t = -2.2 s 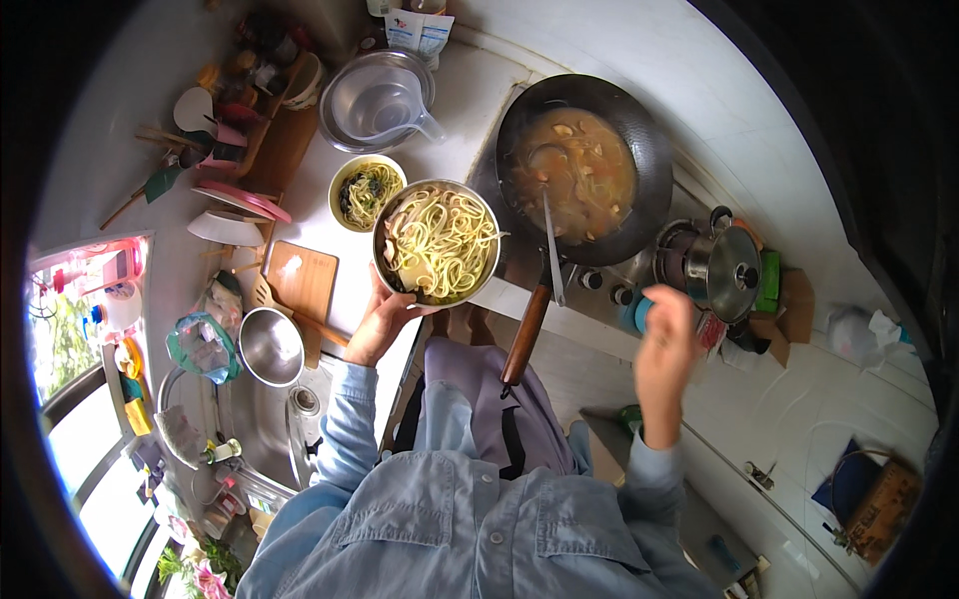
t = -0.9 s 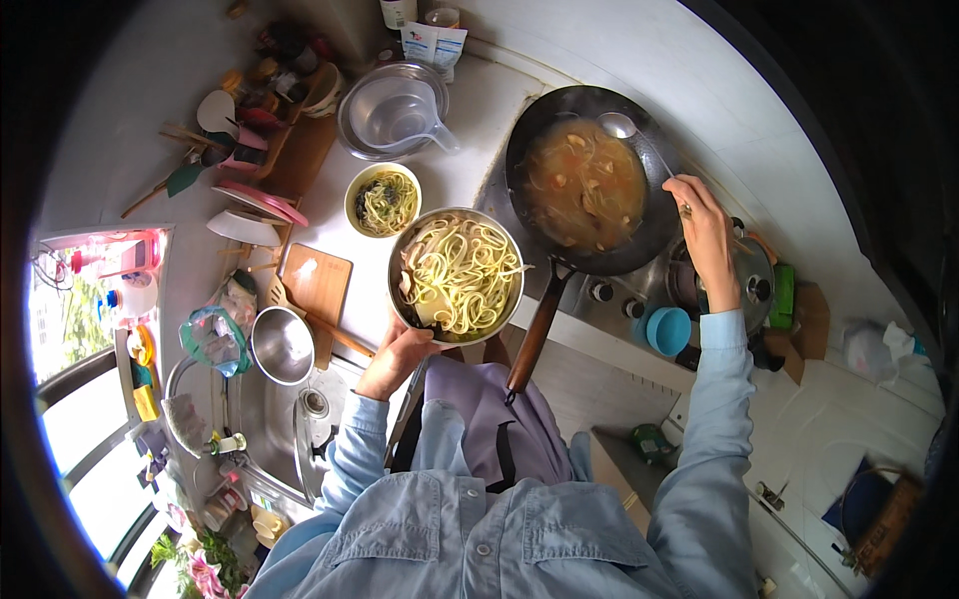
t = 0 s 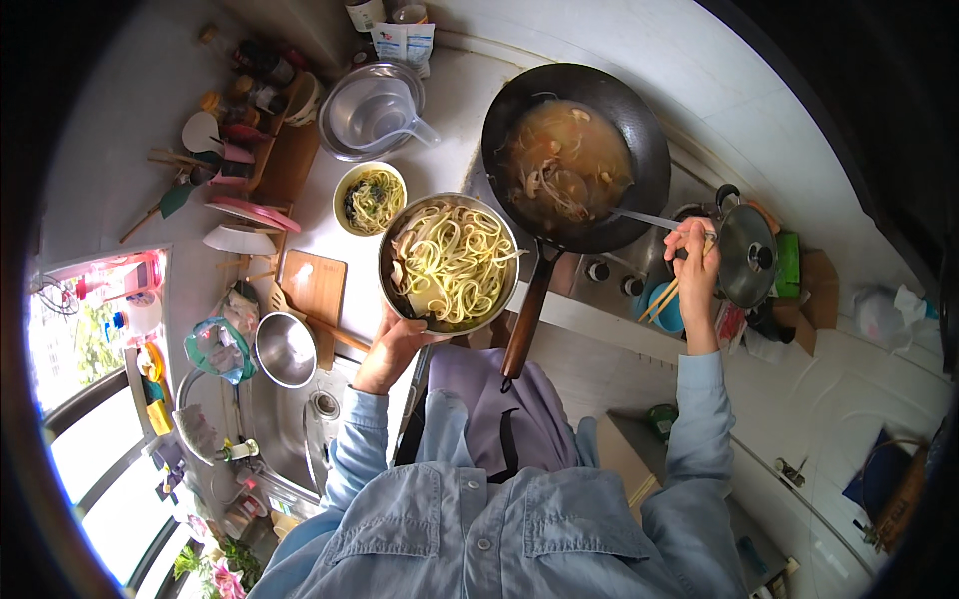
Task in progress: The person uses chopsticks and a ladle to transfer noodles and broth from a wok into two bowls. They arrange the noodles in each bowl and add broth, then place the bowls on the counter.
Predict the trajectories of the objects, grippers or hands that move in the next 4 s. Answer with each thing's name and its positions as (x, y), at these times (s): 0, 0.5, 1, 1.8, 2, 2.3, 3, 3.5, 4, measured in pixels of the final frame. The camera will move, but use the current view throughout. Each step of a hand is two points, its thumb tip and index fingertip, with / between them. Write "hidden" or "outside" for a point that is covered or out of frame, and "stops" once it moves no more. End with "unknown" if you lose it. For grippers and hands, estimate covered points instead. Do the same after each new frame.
steel bowl of noodles: (448, 264) (479, 244) (492, 233) (556, 197) (564, 190) (558, 188) (545, 170) (527, 180) (492, 198)
long steel ladle: (629, 214) (661, 207) (670, 197) (688, 216) (676, 224) (679, 219) (705, 239) (691, 148) (664, 153)
pair of wooden chopsticks: (671, 288) (705, 291) (713, 286) (738, 328) (735, 332) (729, 339) (717, 355) hidden hidden
left hand: (419, 326)/(413, 274) (443, 306)/(427, 243) (457, 292)/(444, 229) (513, 249)/(508, 184) (520, 244)/(513, 176) (514, 239)/(510, 176) (516, 231)/(500, 170) (493, 244)/(479, 186) (461, 263)/(441, 200)
right hand: (699, 221)/(681, 232) (744, 230)/(724, 234) (758, 224)/(738, 228) (788, 266)/(762, 267) (718, 304)/(712, 297) (695, 322)/(700, 327) (740, 330)/(723, 319) (718, 216)/(710, 204) (697, 190)/(690, 182)

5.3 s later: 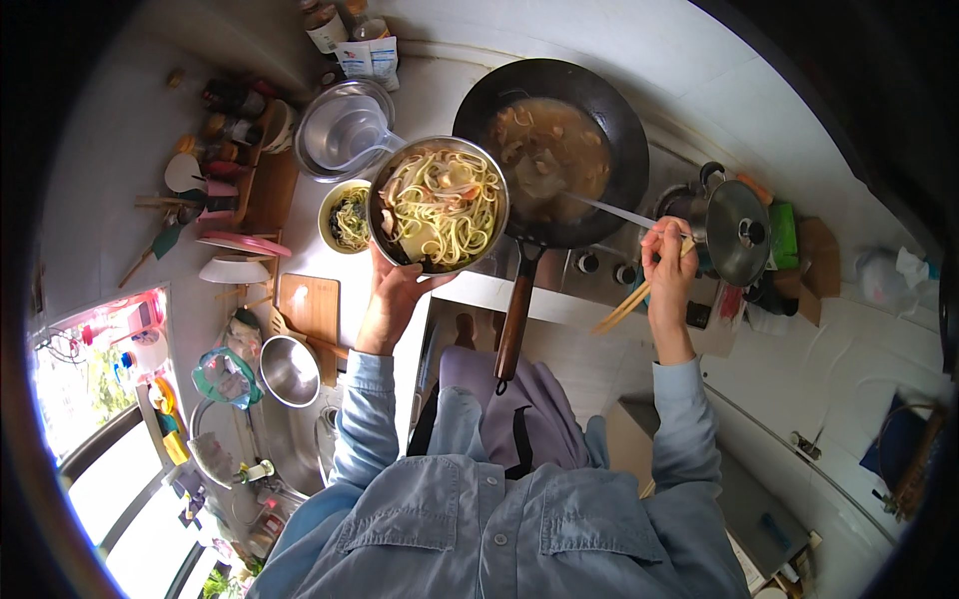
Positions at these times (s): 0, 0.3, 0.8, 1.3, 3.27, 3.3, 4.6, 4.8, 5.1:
steel bowl of noodles: (439, 204) (463, 200) (515, 186) (494, 181) (435, 199) (436, 199) (529, 179) (531, 178) (502, 179)
long steel ladle: (605, 208) (640, 197) (610, 216) (661, 164) (616, 209) (618, 208) (625, 201) (635, 195) (679, 168)
pair of wooden chopsticks: (641, 291) (694, 306) (676, 347) (690, 308) (662, 291) (665, 291) hidden hidden (709, 286)
left hand: (414, 270)/(394, 213) (435, 266)/(416, 205) (479, 244)/(467, 181) (457, 244)/(447, 188) (405, 268)/(389, 207) (407, 268)/(390, 207) (491, 237)/(480, 165) (492, 236)/(482, 165) (465, 241)/(455, 180)
right hand: (675, 220)/(658, 228) (743, 234)/(722, 241) (694, 302)/(678, 301) (741, 257)/(722, 249) (697, 220)/(678, 234) (700, 219)/(681, 234) (679, 316)/(673, 314) (677, 318)/(672, 323) (728, 244)/(714, 238)

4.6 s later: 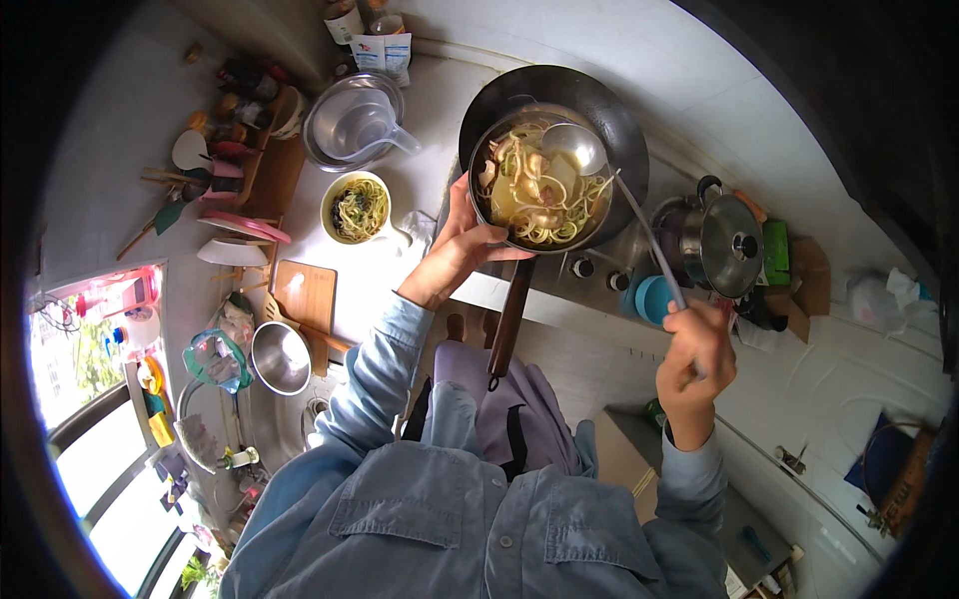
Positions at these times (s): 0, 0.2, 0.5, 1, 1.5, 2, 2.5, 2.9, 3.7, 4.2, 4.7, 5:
steel bowl of noodles: (541, 183) (543, 182) (515, 180) (442, 188) (413, 189) (409, 194) (417, 197) (447, 198) (491, 195) (532, 185) (533, 179) (497, 160)
long steel ladle: (635, 210) (644, 205) (683, 183) (644, 194) (598, 177) (600, 227) (588, 213) (620, 213) (681, 187) (645, 216) (665, 204) (671, 207)
pair of wooden chopsticks: hidden hidden (705, 295) (684, 292) (666, 289) (650, 286) (628, 289) (658, 283) (741, 307) (688, 328) (676, 295) (670, 281)
left hand: (501, 235)/(494, 165) (502, 234)/(496, 166) (475, 237)/(469, 177) (411, 250)/(393, 194) (388, 250)/(377, 205) (388, 256)/(369, 209) (395, 257)/(374, 205) (421, 259)/(396, 198) (459, 253)/(438, 181) (494, 241)/(478, 166) (494, 232)/(478, 160) (458, 217)/(441, 153)
right hand: (678, 320)/(673, 316) (675, 321)/(671, 324) (724, 256)/(712, 251) (657, 242)/(652, 237) (620, 240)/(615, 229) (646, 245)/(634, 259) (663, 225)/(646, 236) (689, 219)/(674, 234) (812, 232)/(792, 234) (744, 282)/(723, 288) (693, 315)/(693, 310) (700, 259)/(689, 258)

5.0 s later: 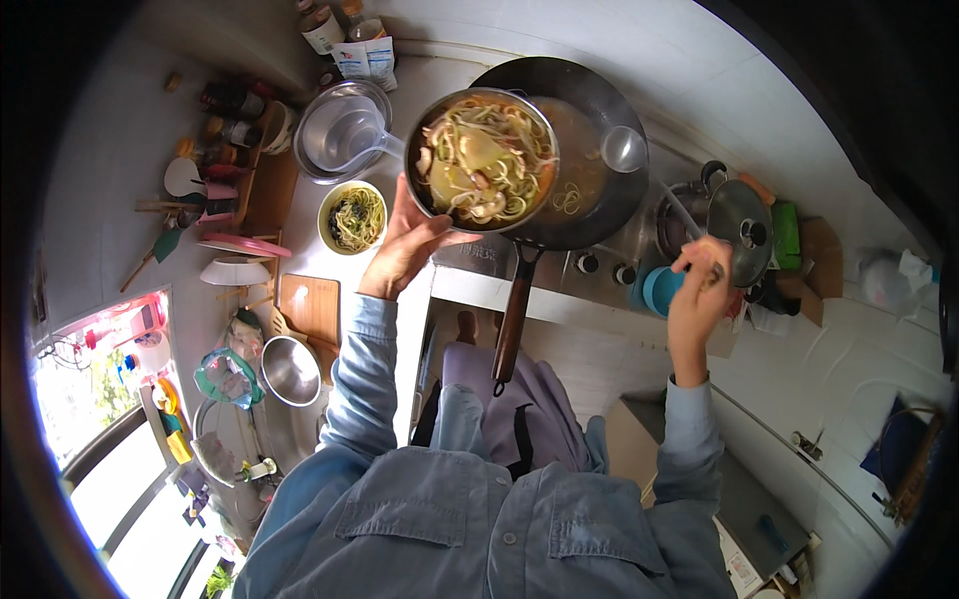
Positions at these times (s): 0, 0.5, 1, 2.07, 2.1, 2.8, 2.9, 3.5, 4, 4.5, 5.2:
steel bowl of noodles: (482, 160) (420, 170) (432, 181) (393, 210) (395, 209) (430, 211) (431, 213) (438, 216) (445, 215) (441, 217) (452, 212)
long steel ladle: (668, 195) (618, 205) (608, 199) (594, 184) (597, 183) (602, 123) (599, 115) (581, 174) (607, 160) (575, 122) (609, 178)
pair of wooden chopsticks: (672, 274) (664, 253) (647, 275) (649, 264) (649, 264) (644, 258) (644, 257) (639, 251) (654, 257) stops
left hand: (445, 223)/(425, 158) (395, 235)/(376, 183) (404, 247)/(384, 193) (372, 277)/(353, 229) (374, 278)/(355, 229) (404, 280)/(383, 220) (405, 281)/(383, 222) (408, 280)/(391, 224) (416, 280)/(392, 217) (414, 283)/(392, 223) (421, 279)/(394, 217)
right hand: (703, 249)/(692, 248) (653, 232)/(643, 242) (660, 224)/(645, 231) (672, 189)/(654, 197) (674, 191)/(657, 199) (646, 164)/(634, 159) (643, 152)/(630, 149) (646, 175)/(630, 186) (661, 180)/(645, 185) (621, 143)/(610, 145) (692, 182)/(675, 191)

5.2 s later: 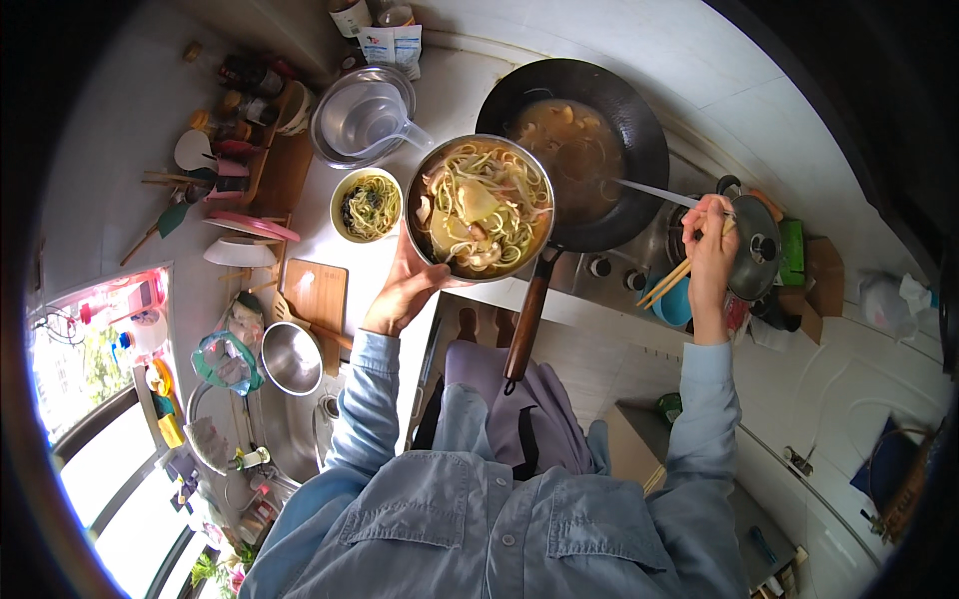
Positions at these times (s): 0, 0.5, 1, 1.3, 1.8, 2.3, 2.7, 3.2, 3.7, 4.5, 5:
steel bowl of noodles: (479, 207) (504, 202) (533, 194) (531, 193) (503, 190) (473, 194) (485, 192) (516, 186) (491, 212) (400, 295) (403, 297)
long steel ladle: (638, 187) (681, 182) (655, 201) (669, 189) (657, 152) (635, 180) (651, 186) (657, 192) (665, 171) (619, 171) (606, 199)
pair of wooden chopsticks: (679, 273) (741, 292) hidden hidden hidden (679, 212) (684, 273) (720, 321) (700, 308) (643, 278) (553, 433)
left hand: (444, 273)/(418, 207) (464, 266)/(445, 193) (492, 254)/(476, 178) (491, 252)/(474, 178) (465, 256)/(441, 186) (442, 258)/(415, 193) (449, 255)/(424, 189) (479, 250)/(459, 178) (462, 284)/(429, 214) (399, 356)/(375, 310) (396, 355)/(366, 312)
right hand: (718, 199)/(701, 206) (799, 224)/(775, 229) (728, 301)/(719, 295) (730, 316)/(723, 305) (698, 190)/(686, 190) (670, 192)/(661, 199) (729, 211)/(712, 213) (765, 271)/(742, 275) (771, 244)/(750, 243) (676, 213)/(673, 202) (522, 349)/(515, 330)

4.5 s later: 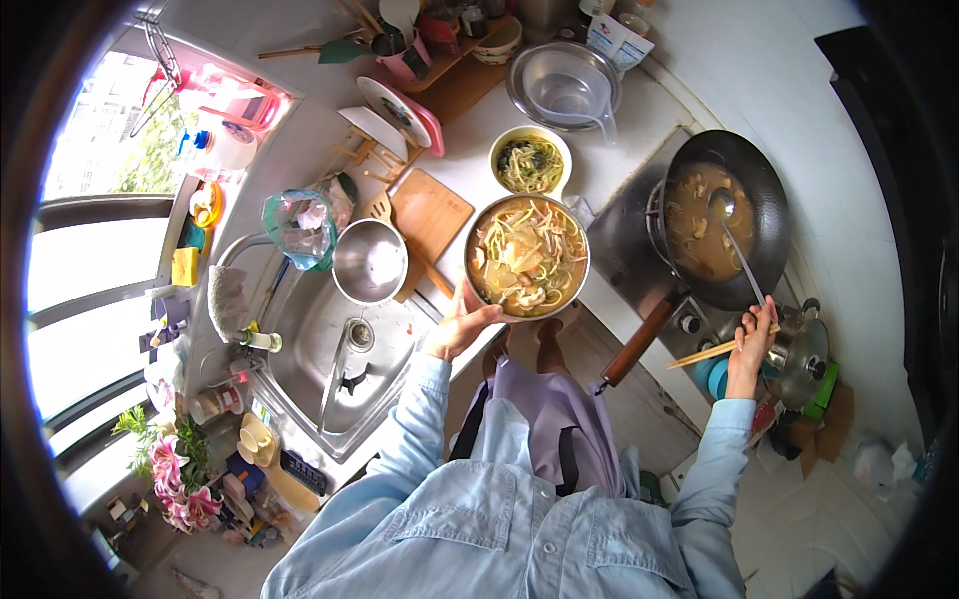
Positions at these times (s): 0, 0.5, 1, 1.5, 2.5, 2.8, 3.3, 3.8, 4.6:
steel bowl of noodles: (526, 256) (516, 261) (507, 260) (510, 251) stops
pair of wooden chopsticks: (719, 349) (639, 441) (545, 363) (538, 352) (518, 319) (522, 295) (521, 299) (561, 290) (553, 288)
left hand: (500, 311)/(488, 257) (486, 310)/(465, 257) (478, 304)/(465, 252) (483, 289)/(472, 243) (467, 285)/(456, 250) (464, 274)/(455, 242) stops
right hand: (770, 307)/(769, 298) (652, 352)/(643, 334) (556, 281)/(555, 276) (557, 273)/(557, 263) (521, 352)/(530, 348) (526, 318)/(536, 321) (527, 320)/(533, 323) (583, 290)/(572, 294) (588, 289)/(574, 297)

